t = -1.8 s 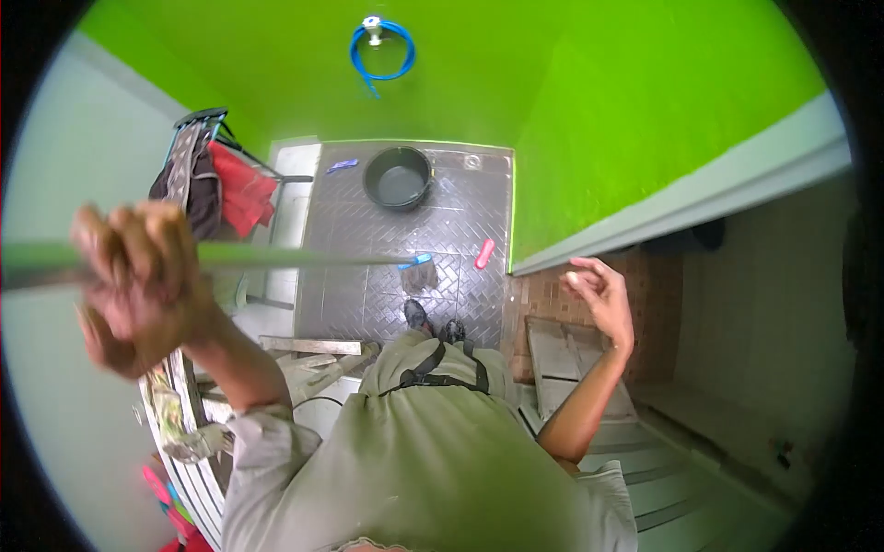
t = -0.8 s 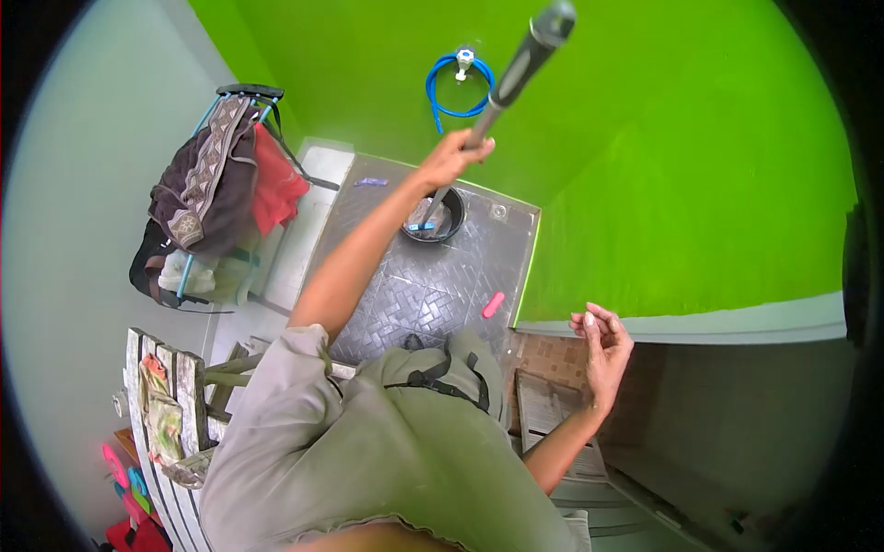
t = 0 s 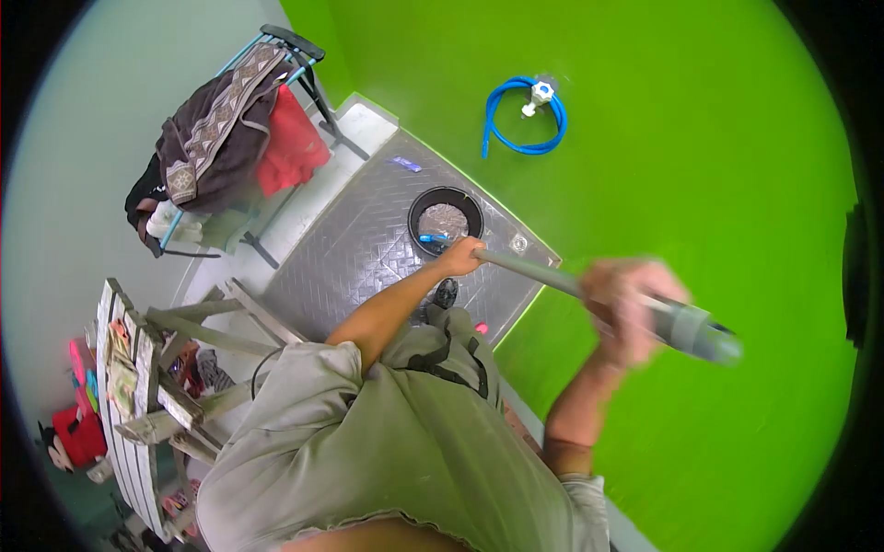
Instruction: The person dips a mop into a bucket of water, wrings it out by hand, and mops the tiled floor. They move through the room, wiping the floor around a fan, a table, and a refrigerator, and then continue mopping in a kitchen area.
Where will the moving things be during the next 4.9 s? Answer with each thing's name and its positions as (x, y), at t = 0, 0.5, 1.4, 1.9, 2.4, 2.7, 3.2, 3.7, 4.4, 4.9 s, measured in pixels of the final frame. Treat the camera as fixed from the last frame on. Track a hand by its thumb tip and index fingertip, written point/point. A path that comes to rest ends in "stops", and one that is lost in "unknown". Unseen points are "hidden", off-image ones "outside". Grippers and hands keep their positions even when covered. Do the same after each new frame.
string mop with long handle and blue clamp: (478, 254) (489, 200) (460, 177) (456, 182) (455, 185) (450, 189) (458, 172) (455, 185) (472, 179) (455, 183)
left hand: (489, 260)/(480, 259) (559, 241)/(538, 251) (561, 231)/(543, 243) (518, 219)/(520, 222) (510, 219)/(494, 228) (500, 213)/(484, 223) (557, 246)/(541, 257) (499, 223)/(492, 225) (554, 248)/(558, 250) (505, 223)/(493, 230)

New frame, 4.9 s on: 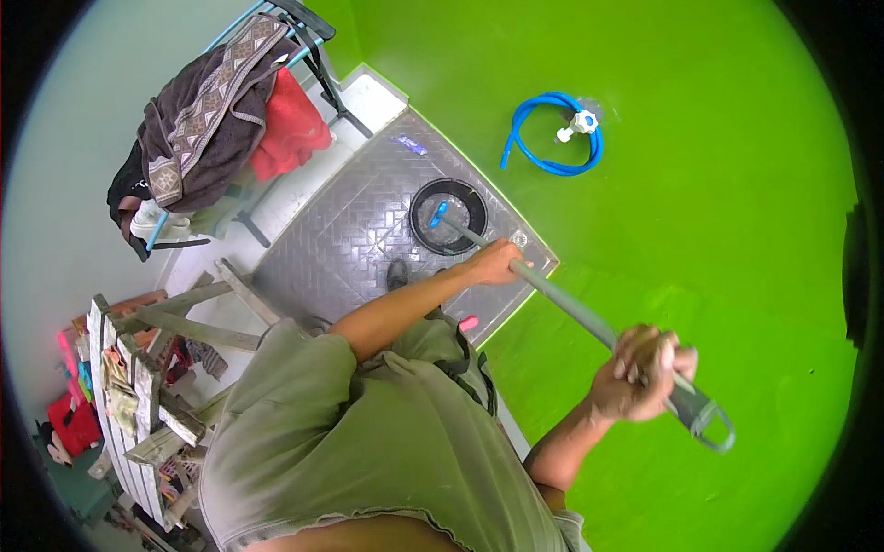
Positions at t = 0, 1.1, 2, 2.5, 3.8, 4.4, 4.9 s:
string mop with long handle and blue clamp: (486, 246) (501, 271) (367, 275) (405, 302) (450, 241) (454, 238) (458, 261)
left hand: (524, 268)/(511, 272) (566, 299)/(550, 305) (390, 251)/(395, 259) (351, 368)/(378, 365) (446, 184)/(482, 191) (437, 182)/(476, 179) (471, 212)/(470, 224)
right hand: (668, 349)/(659, 371) (761, 509)/(749, 495) (433, 271)/(432, 264) (430, 238)/(423, 250) (454, 245)/(452, 244) (472, 191)/(459, 182) (459, 187)/(458, 187)

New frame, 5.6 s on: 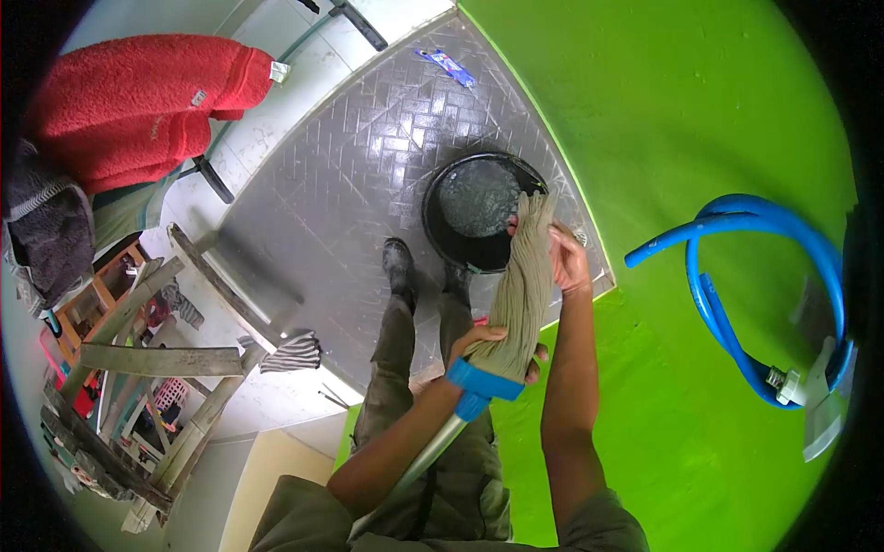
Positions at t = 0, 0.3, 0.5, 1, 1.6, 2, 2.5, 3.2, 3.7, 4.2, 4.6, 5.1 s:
string mop with long handle and blue clamp: (460, 418) (452, 438) (452, 442) (468, 423) (457, 401) (455, 425) (432, 486) (433, 488) (441, 477) (449, 498) (461, 492) (456, 498)
left hand: (494, 330)/(537, 330) (484, 341)/(556, 341) (478, 352)/(554, 344) (529, 352)/(513, 319) (508, 319)/(482, 279) (513, 330)/(519, 302) (471, 395)/(534, 406) (518, 426)/(523, 401) (534, 396)/(527, 362) (540, 404)/(530, 368) (553, 421)/(541, 382) (565, 454)/(548, 402)
right hand: (557, 226)/(531, 207) (579, 234)/(547, 189) (570, 234)/(558, 187) (519, 214)/(522, 223) (511, 206)/(526, 205) (508, 199)/(508, 205) (608, 268)/(564, 224) (529, 240)/(538, 274) (517, 238)/(526, 253) (516, 257)/(542, 254) (533, 277)/(560, 266) (593, 286)/(615, 268)

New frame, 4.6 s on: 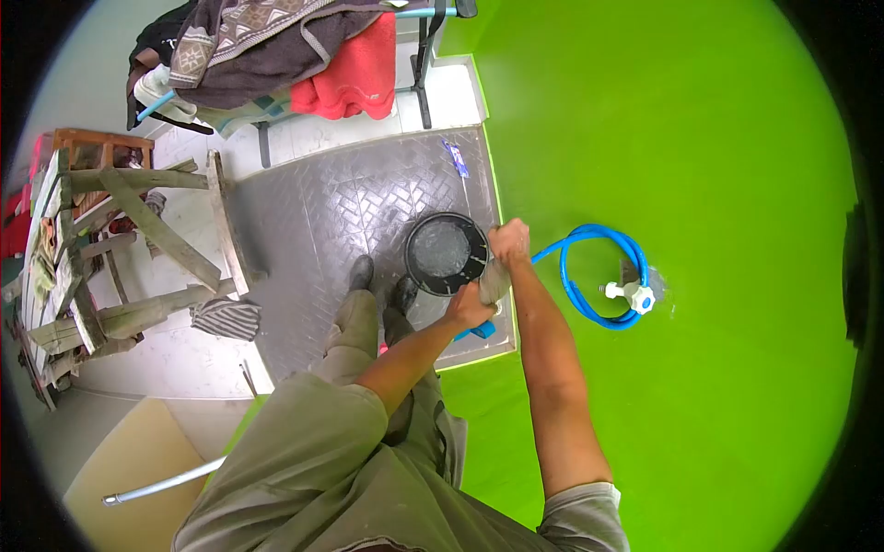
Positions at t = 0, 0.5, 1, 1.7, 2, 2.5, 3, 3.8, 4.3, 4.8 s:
string mop with long handle and blue clamp: (420, 375) (416, 379) (266, 432) (184, 434) (132, 523) (110, 486) (87, 461) (108, 499) (144, 529) outside
left hand: (493, 306)/(487, 291) (502, 311)/(494, 285) (453, 316)/(448, 293) (286, 384)/(279, 362) (239, 407)/(228, 387) (197, 447)/(192, 439) (140, 454)/(140, 451) (166, 514)/(168, 513) (187, 534)/(189, 534) outside
right hand: (497, 229)/(506, 234) (520, 227)/(527, 230) (453, 236)/(450, 227) (155, 523)/(152, 511) (123, 522)/(127, 518) (98, 484)/(105, 482) (83, 461)/(83, 457) (109, 504)/(107, 500) (146, 533)/(144, 530) outside

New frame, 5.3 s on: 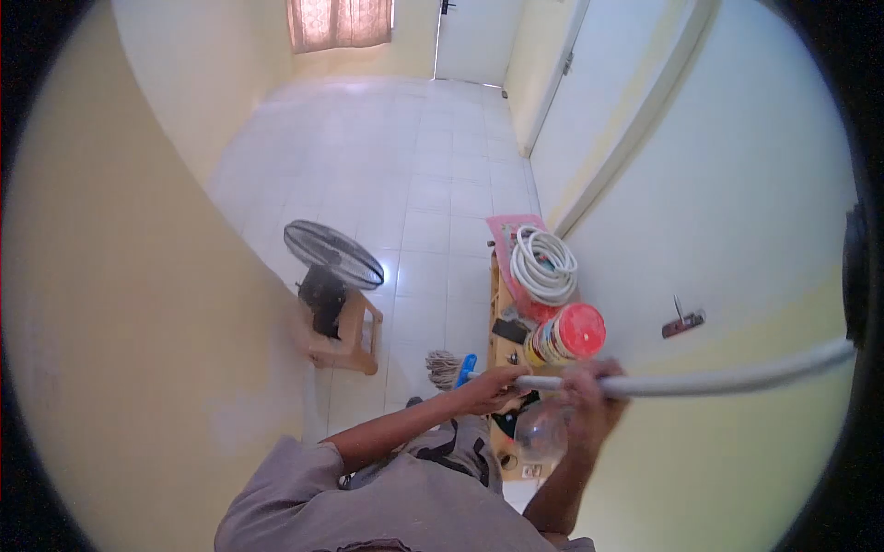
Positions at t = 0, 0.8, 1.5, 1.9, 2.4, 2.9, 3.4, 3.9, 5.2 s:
string mop with long handle and blue clamp: (528, 382) (464, 110) (424, 68) (418, 67) (440, 77) (433, 86) (390, 59) (441, 87) (490, 100)
left hand: (526, 392)/(529, 379) (455, 173)/(447, 174) (421, 108)/(420, 106) (434, 88)/(430, 89) (451, 99)/(446, 101) (452, 102)/(451, 103) (393, 77)/(390, 75) (458, 83)/(463, 87) (486, 110)/(493, 112)
right hand: (583, 372)/(581, 378) (640, 47)/(640, 46) (545, 16)/(545, 19) (444, 56)/(445, 54) (479, 62)/(478, 72) (480, 63)/(482, 71) (411, 58)/(412, 59) (478, 68)/(477, 72) (488, 81)/(485, 80)

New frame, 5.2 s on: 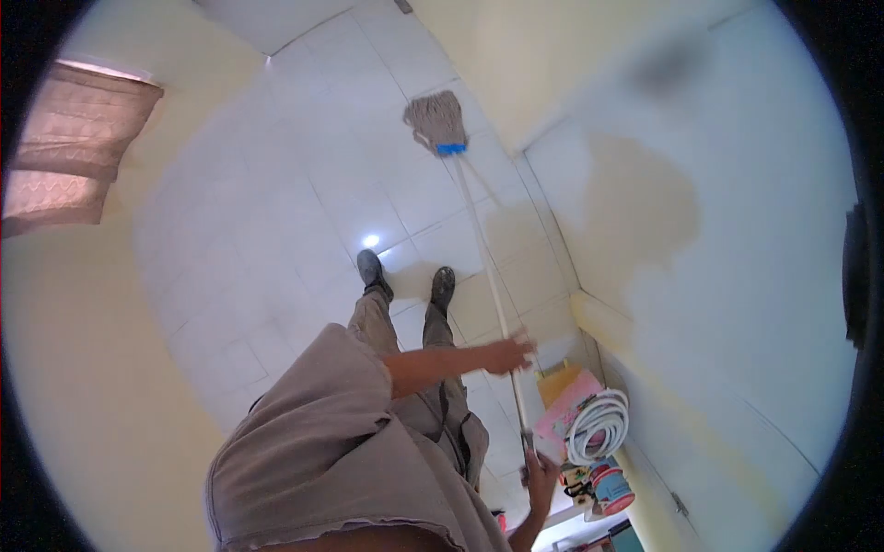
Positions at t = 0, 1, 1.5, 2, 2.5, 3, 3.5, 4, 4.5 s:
string mop with long handle and blue clamp: (497, 301) (363, 231) (272, 283) (435, 208) (258, 280) (232, 437) (698, 385) (410, 277) (276, 365)
left hand: (511, 368)/(526, 367) (407, 254)/(405, 248) (307, 290)/(306, 283) (510, 236)/(511, 229) (342, 266)/(328, 276) (268, 411)/(256, 412) (714, 361)/(709, 357) (493, 278)/(484, 267) (313, 353)/(297, 347)
right hand: (531, 454)/(527, 466) (486, 311)/(518, 322) (344, 304)/(363, 304) (630, 326)/(659, 375) (403, 316)/(472, 347) (310, 488)/(302, 467) unknown

